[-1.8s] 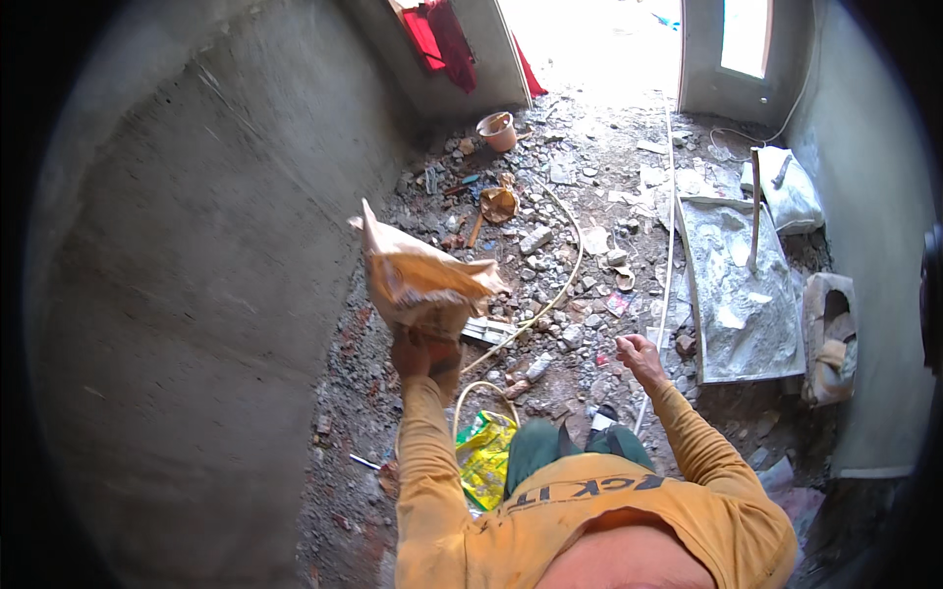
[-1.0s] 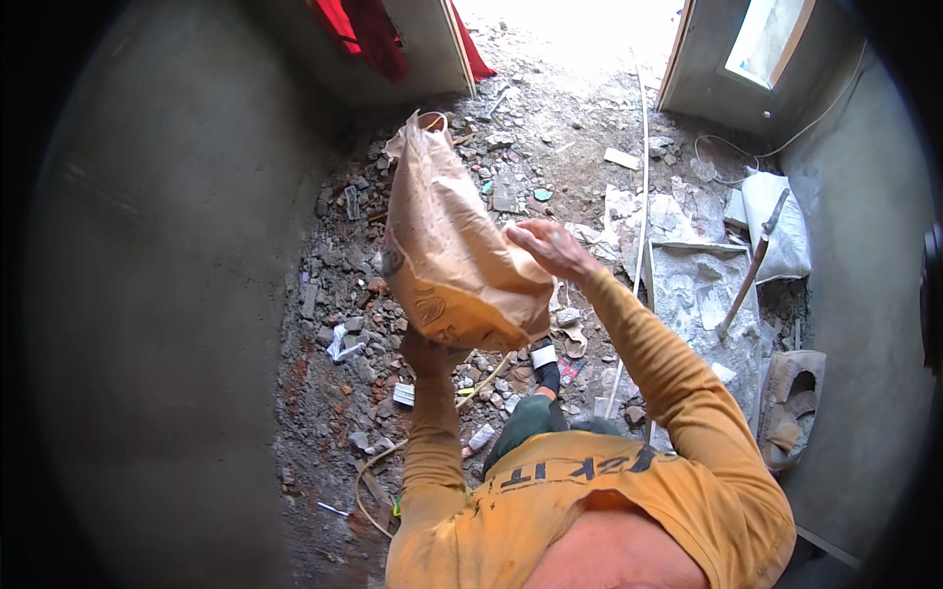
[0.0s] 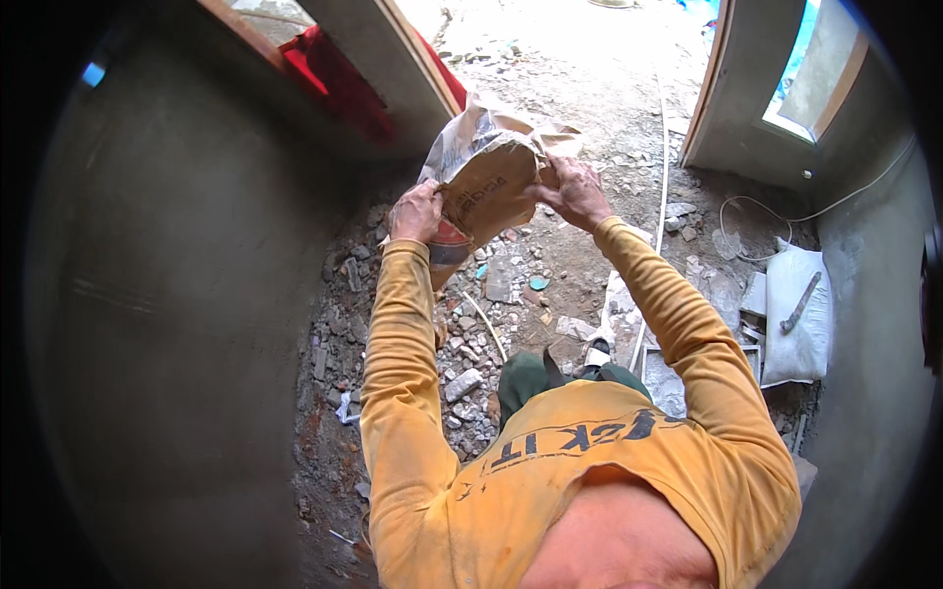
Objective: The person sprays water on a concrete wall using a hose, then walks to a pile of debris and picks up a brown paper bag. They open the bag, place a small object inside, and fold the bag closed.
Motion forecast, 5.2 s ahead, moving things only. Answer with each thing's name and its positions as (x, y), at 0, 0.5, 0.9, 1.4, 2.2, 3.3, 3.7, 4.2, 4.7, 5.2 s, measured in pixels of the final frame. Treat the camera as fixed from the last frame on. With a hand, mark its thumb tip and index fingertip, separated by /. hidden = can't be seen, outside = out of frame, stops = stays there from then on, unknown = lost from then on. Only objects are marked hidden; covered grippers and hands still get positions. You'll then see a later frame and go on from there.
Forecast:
brown paper cement bag: (494, 174) (595, 109) (568, 75) (546, 56) (515, 34) (553, 29) (562, 33) (570, 68) (587, 75) (563, 67)
small paper scrap with red and blue print: (446, 253) (485, 232) (532, 187) (519, 129) (507, 121) (547, 56) (566, 72) (564, 95) (562, 117) (546, 99)
left hand: (437, 194)/(434, 189) (488, 185)/(470, 180) (529, 155)/(508, 136) (505, 103)/(504, 100) (472, 95)/(469, 99) (536, 35)/(515, 24) (555, 53)/(545, 55) (595, 86)/(589, 88) (548, 92)/(544, 95) (533, 69)/(529, 76)
right hand: (530, 192)/(544, 151) (614, 89)/(616, 90) (596, 52)/(597, 55) (564, 29)/(565, 30) outside (558, 7)/(553, 6) (549, 10)/(547, 12) (549, 40)/(550, 41) (568, 37)/(570, 37) (550, 76)/(540, 56)

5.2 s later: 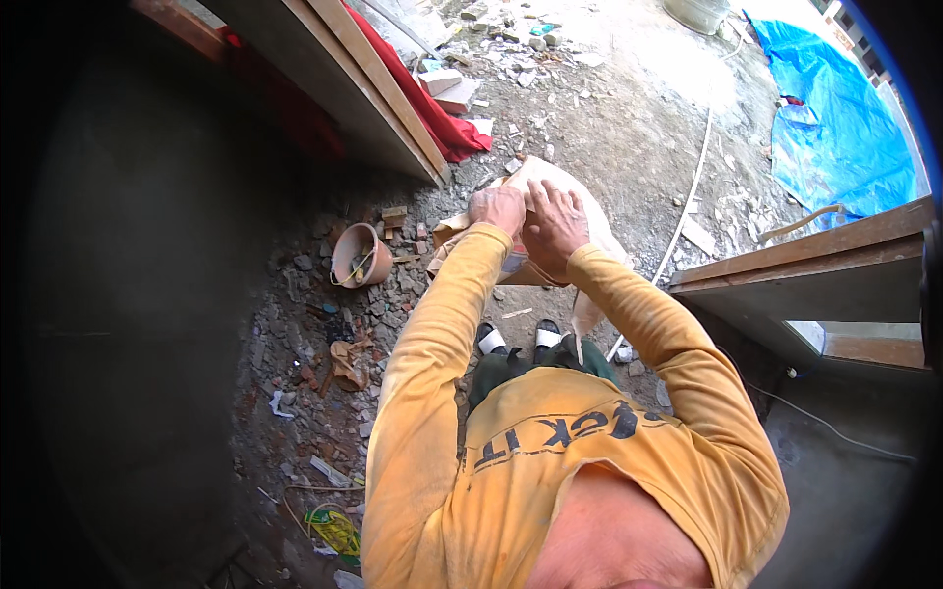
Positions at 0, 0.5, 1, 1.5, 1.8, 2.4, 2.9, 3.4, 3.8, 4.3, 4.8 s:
brown paper cement bag: (560, 214) (541, 223) (562, 224) (555, 188) (549, 184) (571, 182) (562, 145) (609, 140) (578, 153) (573, 213) (579, 232)
small paper scrap with red and blue print: (510, 264) (487, 270) (496, 271) (506, 264) (490, 280) (503, 259) (514, 240) (537, 222) (532, 236) (494, 256) (455, 228)
left hand: (513, 201)/(506, 204) (489, 203)/(488, 200) (509, 212)/(497, 200) (500, 204)/(499, 202) (481, 230)/(474, 225) (538, 184)/(524, 193) (500, 186)/(494, 184) (521, 151)/(516, 155) (523, 156)/(516, 169) (502, 210)/(509, 183) (526, 213)/(530, 207)
right hand: (532, 227)/(532, 183) (514, 205)/(511, 198) (542, 174)/(533, 163) (582, 153)/(598, 150) (611, 116)/(624, 121) (574, 140)/(589, 142) (632, 85)/(632, 85) (648, 72)/(657, 67) (549, 194)/(548, 168) (569, 217)/(566, 211) (603, 230)/(602, 222)

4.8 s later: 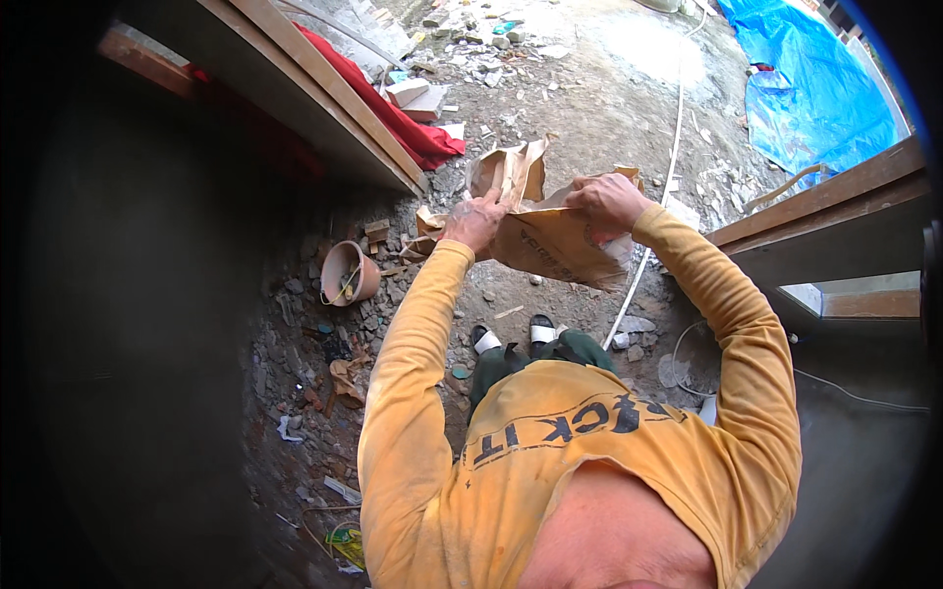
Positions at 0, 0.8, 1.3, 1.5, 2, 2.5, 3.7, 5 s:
brown paper cement bag: (553, 224) (512, 215) (452, 188) (451, 192) (466, 165) (424, 118) (454, 87) (499, 121)
small paper scrap with red and blue print: (430, 236) (444, 256) (396, 248) (381, 257) (399, 243) (423, 225) hidden (466, 144)
left hand: (497, 211)/(501, 205) (445, 203)/(445, 197) (379, 199)/(378, 197) (365, 212)/(362, 209) (377, 205)/(375, 199) (398, 196)/(395, 179) (414, 101)/(404, 100) (468, 69)/(458, 76)
right hand: (576, 218)/(574, 211) (553, 238)/(548, 222) (552, 227)/(558, 225) (585, 198)/(590, 204) (639, 160)/(634, 161) (439, 125)/(454, 122) (451, 48)/(437, 62) (459, 50)/(464, 58)

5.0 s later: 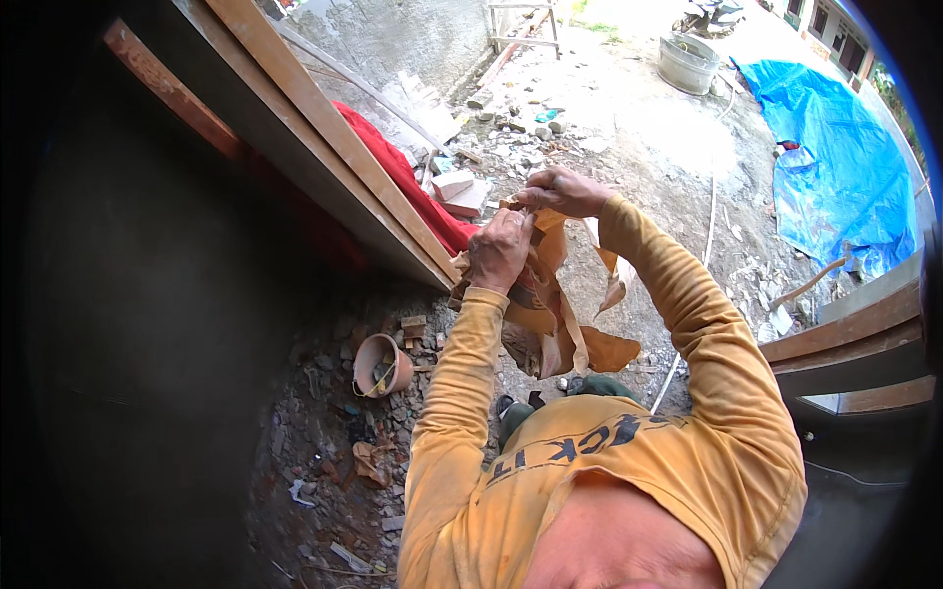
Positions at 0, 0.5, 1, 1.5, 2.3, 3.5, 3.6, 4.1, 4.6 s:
brown paper cement bag: (557, 280) (550, 255) (572, 235) (605, 223) (629, 220) (599, 223) (587, 240) (572, 266) (589, 242)
small paper scrap with red and blue print: (523, 302) (527, 288) hidden hidden hidden (551, 307) (546, 312) (508, 317) (509, 304)
left hand: (530, 219)/(518, 224) (535, 218)/(525, 228) (539, 220)/(500, 205) (554, 187)/(539, 196) (594, 211)/(556, 170) (574, 246)/(552, 258) (567, 248)/(545, 266) (528, 250)/(502, 248) (553, 223)/(542, 231)
right hand: (522, 197)/(524, 201) (509, 172)/(534, 188) (519, 147)/(551, 164) (563, 129)/(582, 133) (594, 148)/(608, 155) (580, 212)/(594, 218) (573, 216)/(587, 222) (541, 228)/(555, 237) (558, 179)/(573, 195)

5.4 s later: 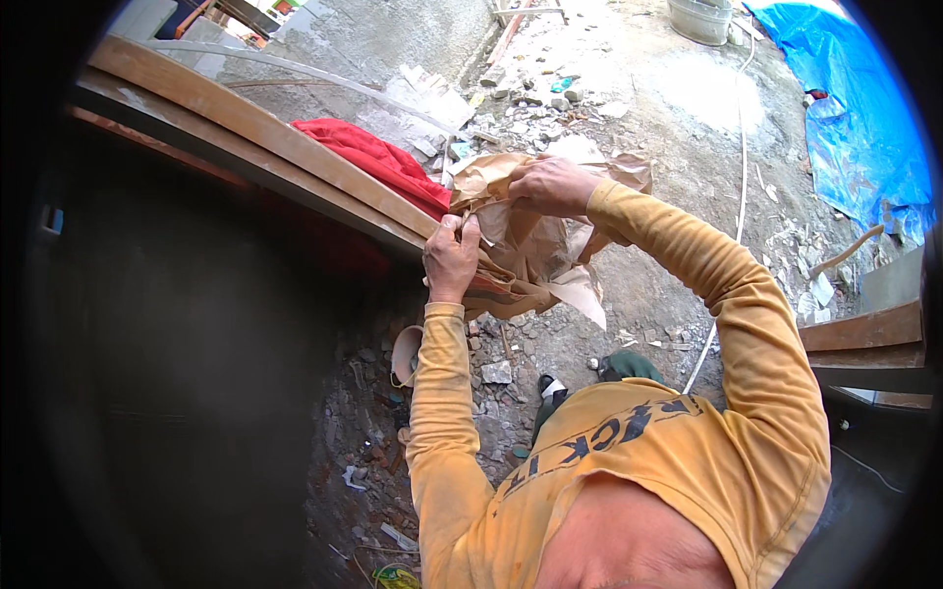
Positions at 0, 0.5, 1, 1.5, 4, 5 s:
brown paper cement bag: (533, 228) (521, 241) (498, 214) (502, 240) (812, 170) (627, 175)
small paper scrap with red and blue print: (489, 292) (454, 287) (438, 300) (400, 348) (590, 234) (565, 211)
left hand: (472, 219)/(468, 226) (475, 219)/(467, 215) (400, 213)/(397, 216) (333, 286)/(331, 292) (594, 194)/(586, 199) (551, 114)/(543, 119)
right hand: (519, 206)/(518, 199) (493, 208)/(499, 206) (520, 222)/(524, 219) (626, 232)/(626, 230) (857, 175)/(853, 178) (671, 210)/(664, 181)

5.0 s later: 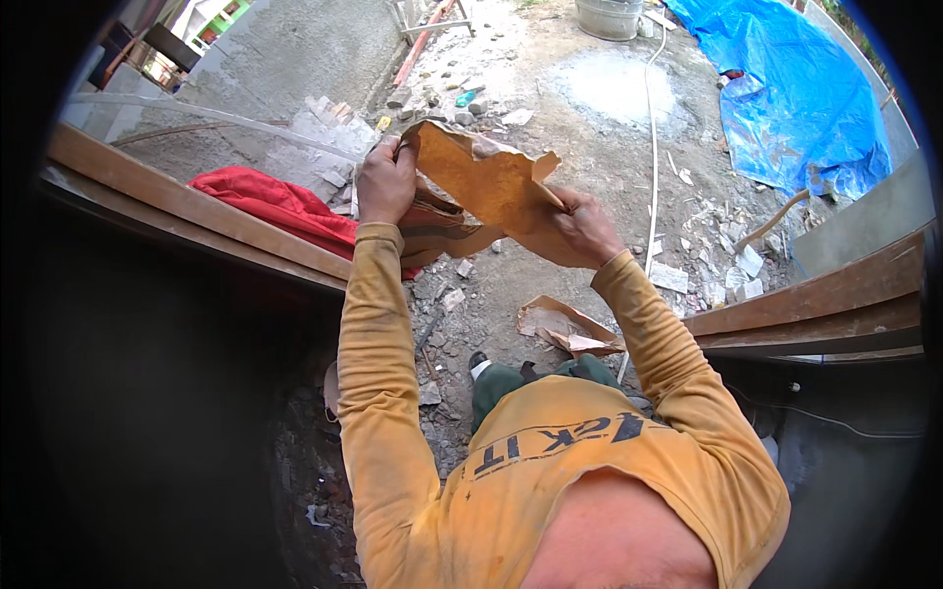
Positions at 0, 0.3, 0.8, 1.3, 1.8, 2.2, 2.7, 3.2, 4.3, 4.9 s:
brown paper cement bag: (494, 188) (481, 221) (453, 216) (377, 252) (403, 288) (422, 297) (426, 297) (413, 281) (391, 260) (387, 296)
small paper scrap with red and blue print: (435, 236) (384, 269) (367, 251) (375, 297) (374, 299) (382, 296) (373, 287) (354, 271) (305, 282) (320, 286)
left hand: (408, 142)/(404, 147) (373, 205)/(356, 196) (309, 270)/(322, 269) (324, 267)/(342, 275) (332, 255)/(340, 270) (352, 247)/(350, 256) (331, 276)/(327, 274) (354, 287)/(340, 276) (290, 312)/(274, 295) (311, 293)/(296, 284)
right hand: (544, 216)/(537, 187) (524, 195)/(517, 194) (460, 216)/(463, 189) (396, 258)/(395, 241) (386, 293)/(378, 245) (386, 313)/(377, 284) (381, 266)/(383, 264) (372, 254)/(364, 249) (358, 234)/(350, 214) (334, 264)/(336, 256)

